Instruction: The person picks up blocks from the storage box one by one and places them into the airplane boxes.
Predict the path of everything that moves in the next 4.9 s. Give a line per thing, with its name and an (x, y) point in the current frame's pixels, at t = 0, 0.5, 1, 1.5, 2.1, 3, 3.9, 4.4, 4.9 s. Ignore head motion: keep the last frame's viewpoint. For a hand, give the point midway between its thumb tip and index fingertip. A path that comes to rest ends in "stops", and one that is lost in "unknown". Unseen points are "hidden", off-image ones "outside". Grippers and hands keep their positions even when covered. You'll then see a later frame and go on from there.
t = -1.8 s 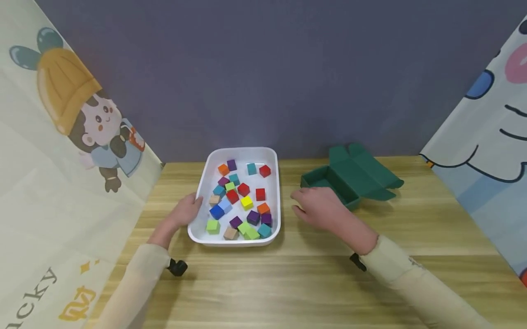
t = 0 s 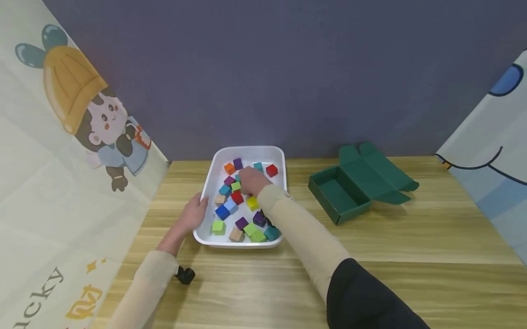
red cube block: hidden hidden (320, 177) (318, 180) (317, 182) (316, 184) (313, 188) stops
right hand: (245, 189) (269, 179) (321, 178) (320, 183) (321, 186) (325, 188) (270, 193) (264, 197) (265, 193)

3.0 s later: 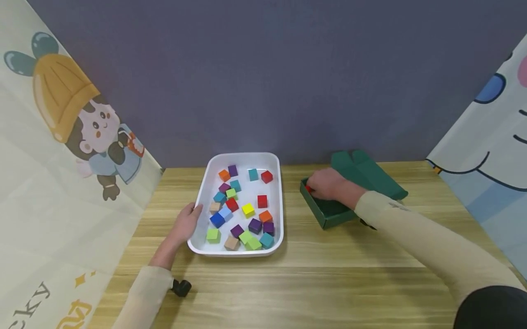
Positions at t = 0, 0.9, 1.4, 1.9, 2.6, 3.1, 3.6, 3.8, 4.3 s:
red cube block: (262, 201) (262, 201) (262, 204) (261, 202) (259, 200) (277, 184) (311, 191) (313, 192) (313, 196)
right hand: (319, 193) (264, 199) (258, 203) (259, 199) (256, 199) (280, 185) (316, 191) (319, 192) (319, 197)

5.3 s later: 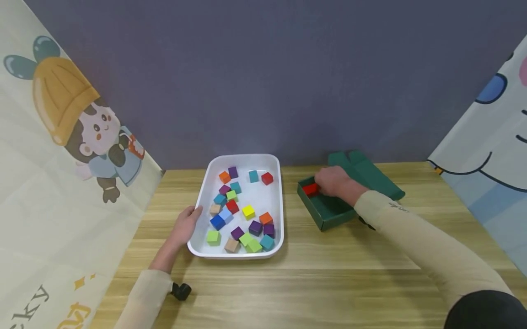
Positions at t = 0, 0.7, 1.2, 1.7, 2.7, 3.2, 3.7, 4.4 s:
red cube block: (267, 178) (267, 178) (267, 178) (266, 183) (270, 175) (305, 177) (326, 184) (323, 185)
right hand: (326, 189) (308, 184) (270, 170) (263, 172) (272, 173) (307, 178) (328, 186) (329, 185)

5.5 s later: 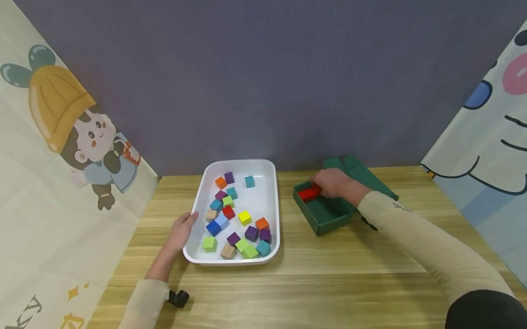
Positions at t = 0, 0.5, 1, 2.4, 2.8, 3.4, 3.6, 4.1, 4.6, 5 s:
red cube block: (228, 212) (228, 212) (228, 212) (228, 212) (228, 213) (226, 212) (227, 209) (260, 202) (301, 199) (304, 195)
right hand: (323, 192) (325, 192) (326, 192) (225, 210) (225, 213) (226, 218) (227, 215) (263, 207) (305, 202) (310, 198)

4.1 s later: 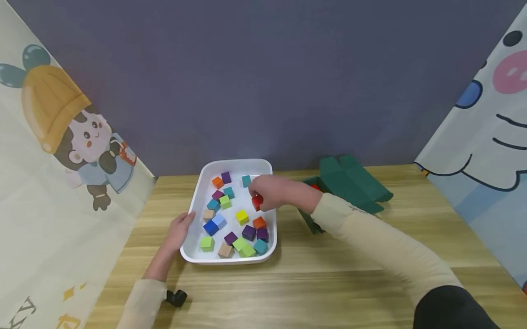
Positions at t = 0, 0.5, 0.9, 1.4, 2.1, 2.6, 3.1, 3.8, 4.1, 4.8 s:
red cube block: (257, 201) (298, 198) (301, 194) (303, 195) (302, 196) (301, 198) stops
right hand: (260, 206) (302, 201) (306, 196) (310, 197) (306, 200) (307, 204) (305, 205) (305, 200) (285, 194) (222, 200)

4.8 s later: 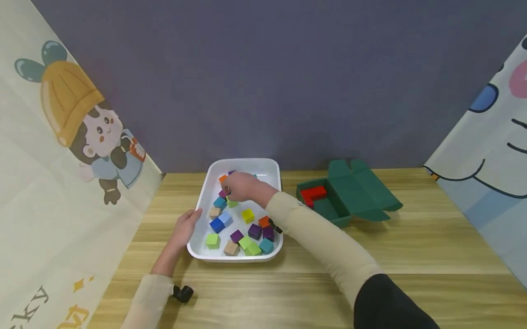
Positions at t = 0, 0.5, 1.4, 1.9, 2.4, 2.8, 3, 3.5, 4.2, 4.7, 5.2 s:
light green cube block: (232, 202) (231, 202) (230, 203) (261, 191) (308, 197) (318, 197) (316, 195) (315, 198) stops
right hand: (229, 198) (228, 202) (230, 207) (262, 196) (311, 199) (320, 198) stops

